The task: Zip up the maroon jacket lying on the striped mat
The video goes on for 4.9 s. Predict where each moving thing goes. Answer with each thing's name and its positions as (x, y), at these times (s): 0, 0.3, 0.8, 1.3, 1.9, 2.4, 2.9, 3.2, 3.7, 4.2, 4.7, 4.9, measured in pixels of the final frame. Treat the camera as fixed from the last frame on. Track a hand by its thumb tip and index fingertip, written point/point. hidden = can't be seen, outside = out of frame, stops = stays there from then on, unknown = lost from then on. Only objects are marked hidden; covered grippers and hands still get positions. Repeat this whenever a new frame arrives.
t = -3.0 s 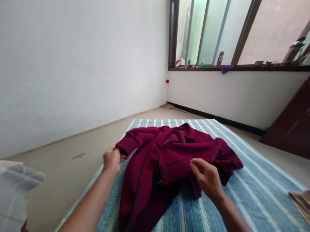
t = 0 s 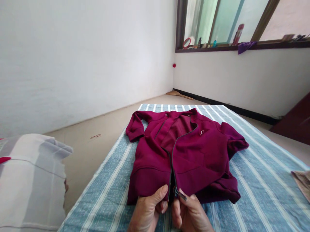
left hand: (168, 186)/(165, 200) (170, 181)/(165, 197) (171, 179)/(169, 200) (175, 181)/(175, 191) (171, 182)/(169, 205) unknown
right hand: (181, 190)/(176, 215) (179, 191)/(175, 220) (178, 190)/(171, 212) (179, 187)/(171, 210) (178, 185)/(174, 210) (177, 183)/(174, 209) (177, 179)/(175, 206) (180, 182)/(171, 209) (174, 200)/(175, 205) (179, 193)/(176, 196) (181, 187)/(180, 195) (179, 186)/(178, 194)

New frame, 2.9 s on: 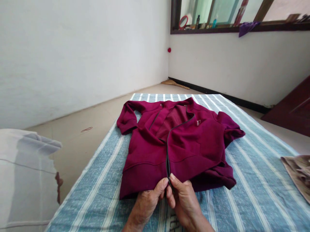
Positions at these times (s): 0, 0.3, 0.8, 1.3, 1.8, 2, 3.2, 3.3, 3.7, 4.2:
left hand: (166, 180)/(163, 200) (163, 175)/(163, 195) (162, 175)/(163, 194) unknown
right hand: (171, 173)/(170, 199) (174, 175)/(165, 202) (169, 194)/(170, 197) (173, 185)/(170, 189) (175, 179)/(175, 188) (174, 179)/(173, 187) (173, 175)/(172, 180) (175, 174)/(173, 176) (225, 165)/(210, 151) (213, 175)/(206, 151)

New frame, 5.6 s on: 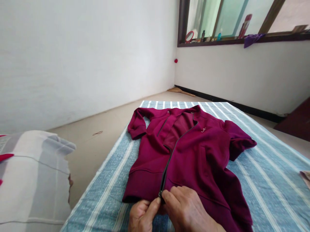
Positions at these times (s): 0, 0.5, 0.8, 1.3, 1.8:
right hand: (167, 203)/(164, 205) (171, 201)/(168, 206) (169, 204)/(168, 211) (173, 203)/(170, 212) (175, 198)/(173, 209)

